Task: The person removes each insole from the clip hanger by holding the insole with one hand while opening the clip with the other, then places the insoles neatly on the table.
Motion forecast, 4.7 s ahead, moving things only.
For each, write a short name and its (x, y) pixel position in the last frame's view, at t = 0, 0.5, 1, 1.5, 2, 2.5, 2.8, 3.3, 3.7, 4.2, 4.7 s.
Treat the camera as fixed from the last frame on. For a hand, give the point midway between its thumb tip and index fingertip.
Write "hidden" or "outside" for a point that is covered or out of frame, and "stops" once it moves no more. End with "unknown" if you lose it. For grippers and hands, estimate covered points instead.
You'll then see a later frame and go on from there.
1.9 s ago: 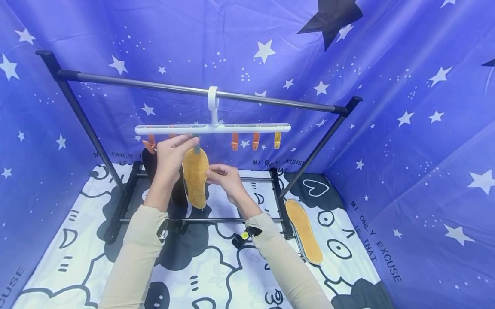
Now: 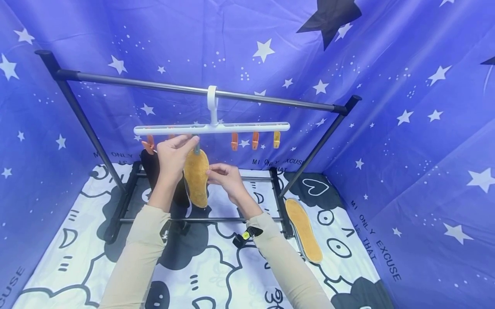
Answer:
yellow insole: (196, 177) (197, 177) (197, 177) (197, 178) (197, 178) (197, 178) (198, 179) (198, 179) (200, 179) (204, 180) (209, 180)
right hand: (212, 171) (213, 171) (213, 171) (213, 172) (212, 172) (212, 172) (213, 173) (215, 173) (217, 174) (221, 175) (225, 175)

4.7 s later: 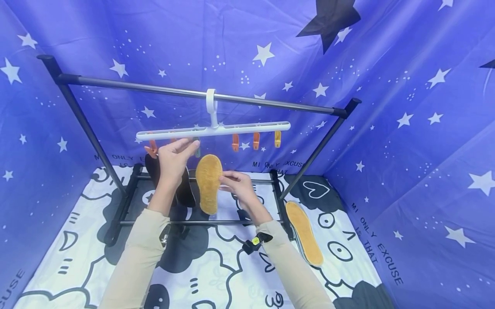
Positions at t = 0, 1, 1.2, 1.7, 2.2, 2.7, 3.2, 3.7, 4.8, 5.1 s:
yellow insole: (209, 183) (233, 180) (237, 181) (252, 182) (269, 183) (282, 188) (292, 193) (299, 200) (307, 219) (307, 222)
right hand: (225, 177) (250, 174) (254, 174) (270, 176) (288, 178) (301, 182) (310, 186) (314, 190) (319, 207) (318, 209)

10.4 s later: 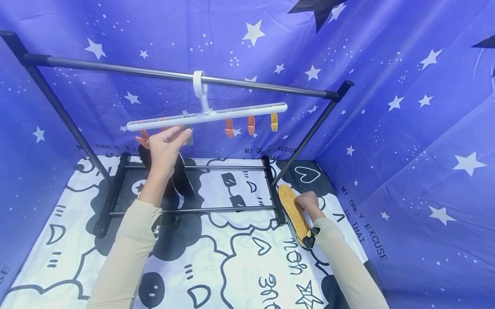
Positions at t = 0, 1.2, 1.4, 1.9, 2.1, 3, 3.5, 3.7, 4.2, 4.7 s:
left hand: (192, 128) (192, 129) (192, 129) (193, 129) (193, 129) (193, 129) (191, 130) (190, 131) (162, 138) (157, 132)
right hand: (307, 203) (306, 204) (306, 204) (307, 204) (307, 204) (309, 203) (310, 203) (310, 203) (302, 191) (266, 167)

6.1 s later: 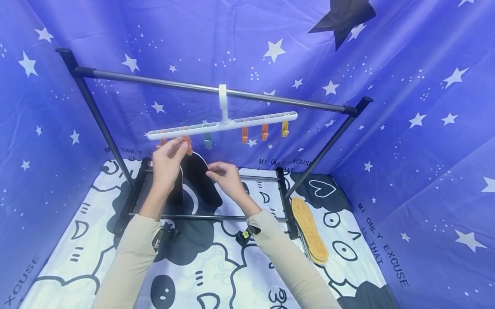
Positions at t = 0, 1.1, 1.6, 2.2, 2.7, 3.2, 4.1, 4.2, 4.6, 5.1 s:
white clip hanger: (224, 125) (231, 127) stops

